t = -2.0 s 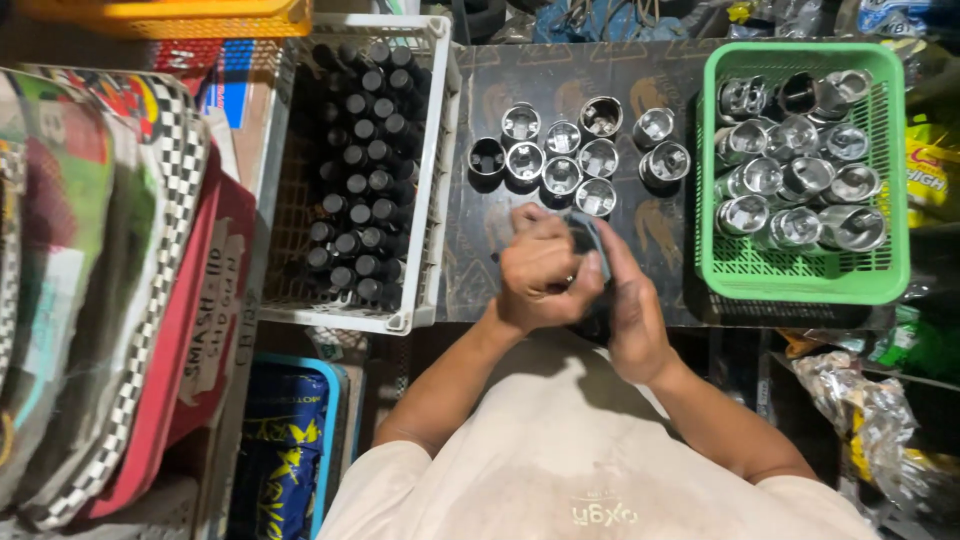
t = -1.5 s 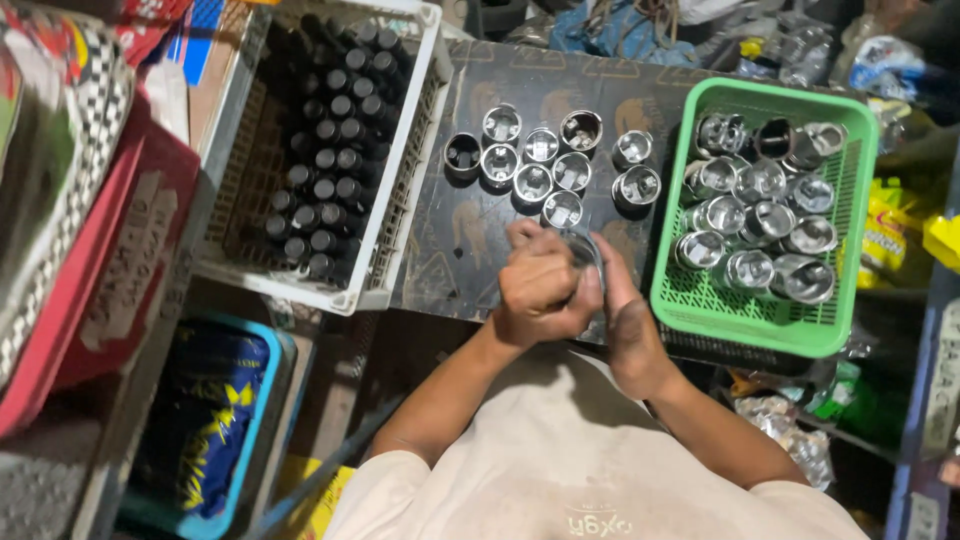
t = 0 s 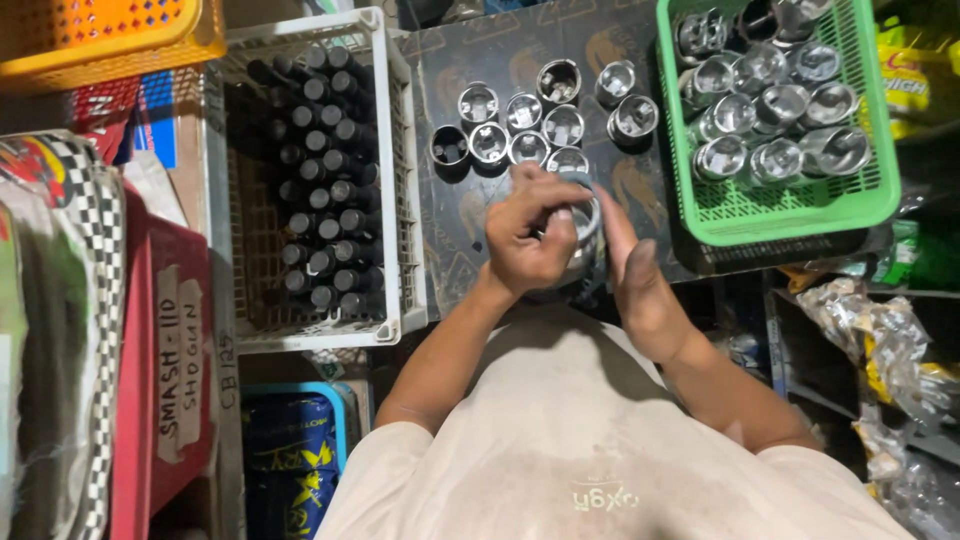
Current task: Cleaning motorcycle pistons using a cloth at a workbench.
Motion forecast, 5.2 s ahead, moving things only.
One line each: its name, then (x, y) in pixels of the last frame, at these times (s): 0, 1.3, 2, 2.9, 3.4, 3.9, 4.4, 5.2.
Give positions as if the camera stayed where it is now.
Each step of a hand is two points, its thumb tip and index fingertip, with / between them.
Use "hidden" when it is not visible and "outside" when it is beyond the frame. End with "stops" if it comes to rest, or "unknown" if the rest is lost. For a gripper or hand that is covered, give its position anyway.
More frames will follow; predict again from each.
silver metal piston: (574, 225) (575, 191) (527, 207) (624, 193) (609, 199) (537, 179) (616, 190) (689, 132)
blue-grey cloth: (593, 258) (612, 209) (562, 230) (650, 171) (609, 161) (563, 206) (629, 157) (748, 184)
left hand: (570, 206)/(592, 197) (587, 204)/(538, 160) (503, 205)/(530, 177) (606, 163)/(639, 155) (594, 175)/(624, 170) (539, 165)/(547, 143) (636, 231)/(610, 142) (732, 157)/(675, 105)
right hand: (647, 245)/(582, 180) (582, 248)/(604, 165) (557, 233)/(566, 214) (671, 185)/(621, 135) (635, 150)/(588, 122) (559, 239)/(562, 151) (675, 204)/(628, 122) (793, 207)/(734, 104)

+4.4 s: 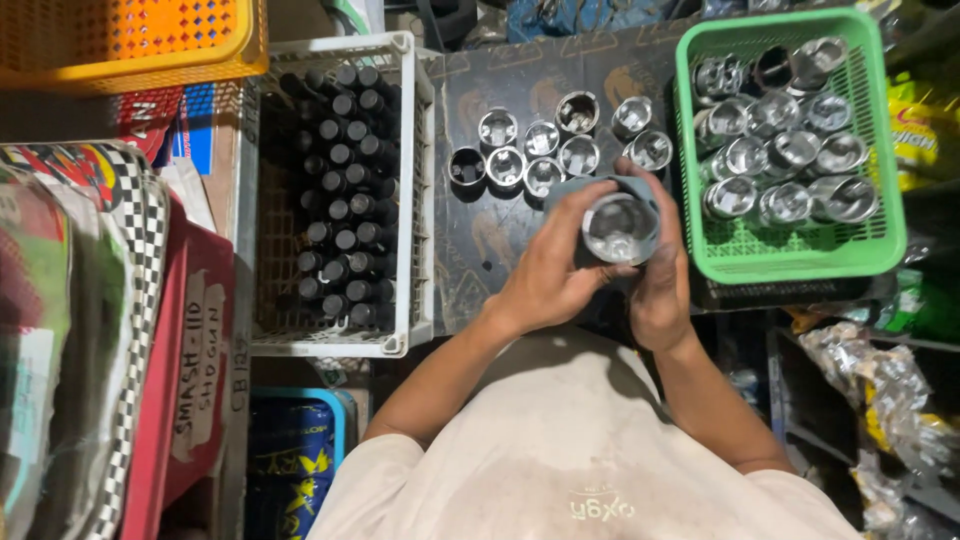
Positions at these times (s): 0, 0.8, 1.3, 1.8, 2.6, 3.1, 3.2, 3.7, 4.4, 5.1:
silver metal piston: (618, 229) (692, 178) (707, 200) (658, 173) (658, 164) (668, 177) (663, 171) (660, 169) (655, 159) (640, 205)
blue-grey cloth: (630, 202) (747, 235) (731, 258) (677, 248) (684, 233) (697, 216) (702, 205) (688, 152) (676, 209) (664, 181)
left hand: (636, 271)/(614, 183) (733, 204)/(680, 151) (743, 237)/(705, 169) (685, 209)/(636, 133) (681, 201)/(639, 141) (710, 215)/(671, 141) (711, 202)/(669, 134) (688, 198)/(660, 130) (673, 197)/(640, 127) (659, 249)/(641, 172)
right hand: (672, 253)/(632, 168) (790, 261)/(737, 154) (799, 228)/(722, 129) (724, 244)/(706, 138) (733, 223)/(697, 118) (760, 179)/(716, 97) (775, 178)/(723, 95) (708, 162)/(677, 112) (709, 187)/(686, 122) (692, 211)/(676, 144)

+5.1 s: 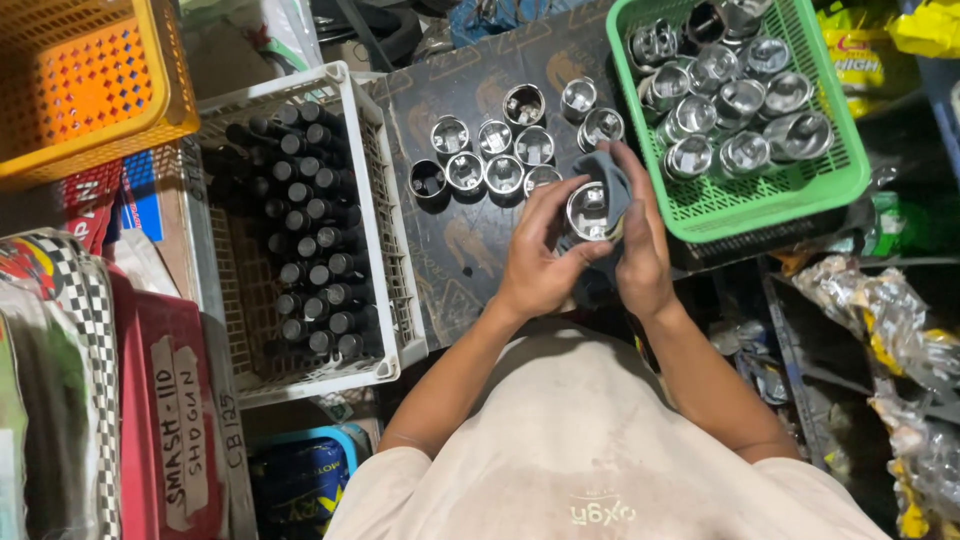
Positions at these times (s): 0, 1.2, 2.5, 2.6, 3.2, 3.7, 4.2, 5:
silver metal piston: (591, 212) (599, 194) (575, 199) (569, 196) (595, 211) (587, 199) (586, 204) (576, 205)
blue-grey cloth: (605, 187) (612, 242) (609, 203) (610, 201) (631, 189) (629, 183) (618, 218) (607, 230)
left hand: (619, 252)/(586, 178) (618, 225)/(585, 162) (568, 193)/(569, 152) (580, 206)/(553, 141) (634, 248)/(602, 176) (619, 233)/(592, 162) (592, 207)/(577, 180) (566, 197)/(569, 180)
right hand: (635, 215)/(611, 148) (619, 251)/(633, 173) (607, 215)/(601, 167) (606, 219)/(585, 223) (643, 206)/(617, 220) (631, 186)/(595, 183) (620, 233)/(615, 171) (620, 233)/(614, 168)

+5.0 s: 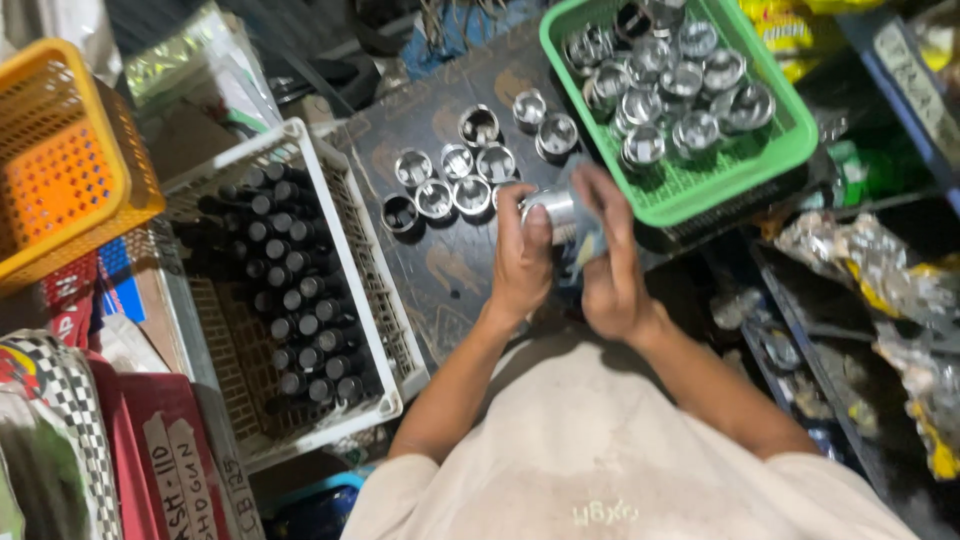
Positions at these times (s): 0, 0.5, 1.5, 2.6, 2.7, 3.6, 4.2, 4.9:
silver metal piston: (552, 216) (545, 216) (730, 121) (707, 151) stops
silver metal piston: (557, 137) (557, 137) (557, 137) (557, 137) (557, 137) (583, 151) (611, 205) (582, 196)
blue-grey cloth: (582, 237) (573, 229) (734, 194) (686, 207) (673, 206) (664, 128) (643, 168) (634, 185)
left hand: (539, 211)/(541, 192) (510, 198)/(547, 189) (733, 158)/(723, 90) (629, 147)/(618, 122) (609, 138)/(591, 105) (615, 144)/(569, 101) (671, 213)/(614, 157) (574, 196)/(575, 177)
right hand: (595, 238)/(578, 176) (580, 230)/(564, 171) (780, 130)/(763, 135) (708, 164)/(690, 136) (695, 176)/(678, 144) (715, 102)/(660, 105) (652, 164)/(629, 183) (631, 208)/(604, 152)

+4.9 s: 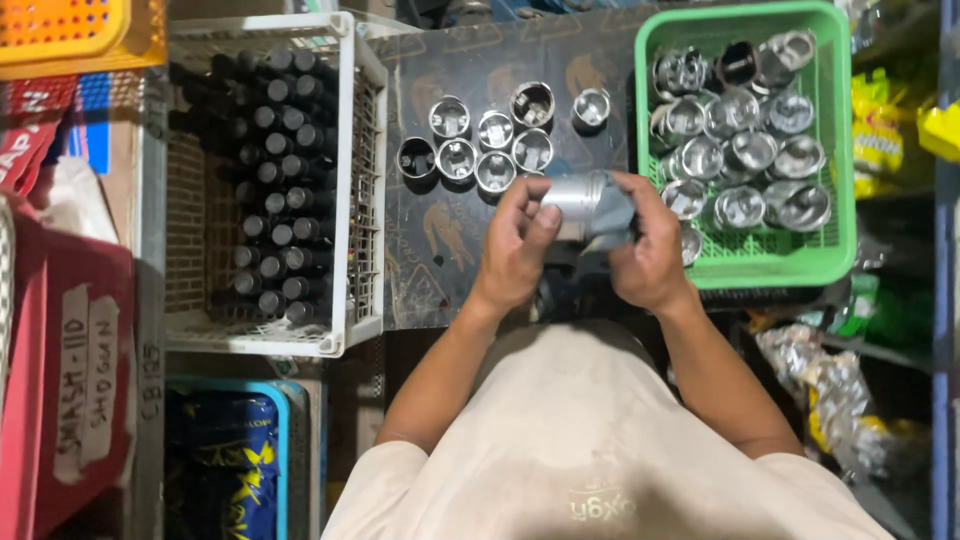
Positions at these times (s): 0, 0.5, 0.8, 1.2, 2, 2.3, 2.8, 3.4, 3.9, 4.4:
silver metal piston: (573, 206) (586, 218) (615, 232) (679, 224) (557, 210) (539, 229) (583, 224) (592, 221) (583, 225) (575, 213)
blue-grey cloth: (607, 222) (628, 235) (655, 255) (721, 244) (632, 241) (596, 247) (641, 229) (657, 230) (634, 239) (626, 232)
left hand: (549, 208)/(562, 188) (576, 261)/(569, 177) (613, 270)/(615, 186) (690, 252)/(688, 180) (503, 174)/(584, 195) (497, 193)/(562, 229) (553, 189)/(621, 231) (547, 189)/(611, 235) (535, 171)/(610, 251) (537, 192)/(588, 224)
right hand: (592, 244)/(598, 177) (600, 258)/(604, 172) (608, 294)/(639, 199) (669, 274)/(704, 197) (600, 225)/(616, 186) (565, 228)/(576, 210) (628, 220)/(603, 178) (624, 217)/(624, 198) (619, 244)/(603, 196) (606, 235)/(597, 180)

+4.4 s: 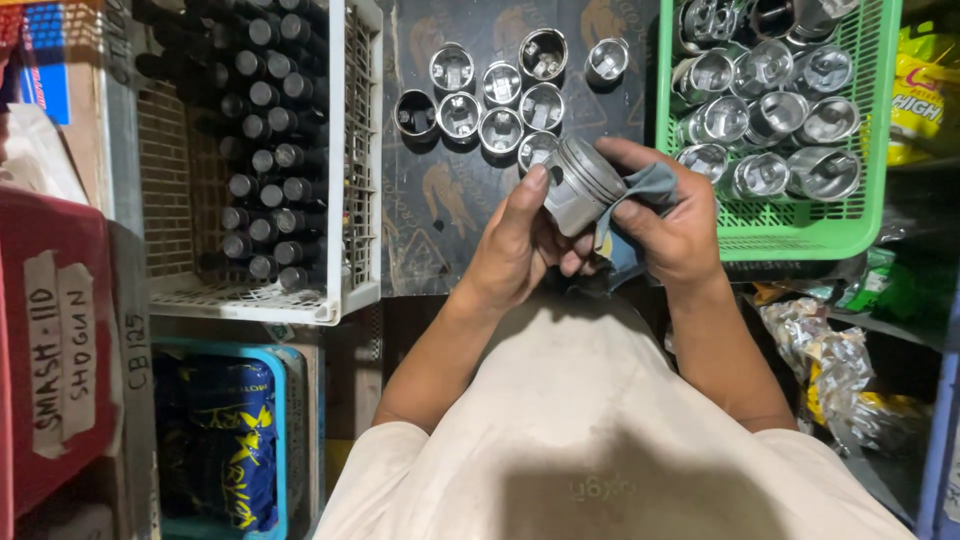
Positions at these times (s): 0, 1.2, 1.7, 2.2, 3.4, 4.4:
silver metal piston: (579, 187) (606, 220) (592, 188) (584, 186) (546, 251) (550, 255)
blue-grey cloth: (633, 210) (650, 222) (665, 207) (634, 193) (591, 256) (587, 274)
left hand: (538, 164)/(593, 200) (612, 236)/(606, 225) (615, 222)/(562, 170) (585, 205)/(569, 170) (592, 252)/(580, 212) (594, 258)/(575, 214)
right hand: (612, 214)/(605, 150) (637, 257)/(604, 180) (709, 171)/(671, 167) (659, 210)/(586, 127) (591, 260)/(553, 218) (579, 261)/(548, 217)

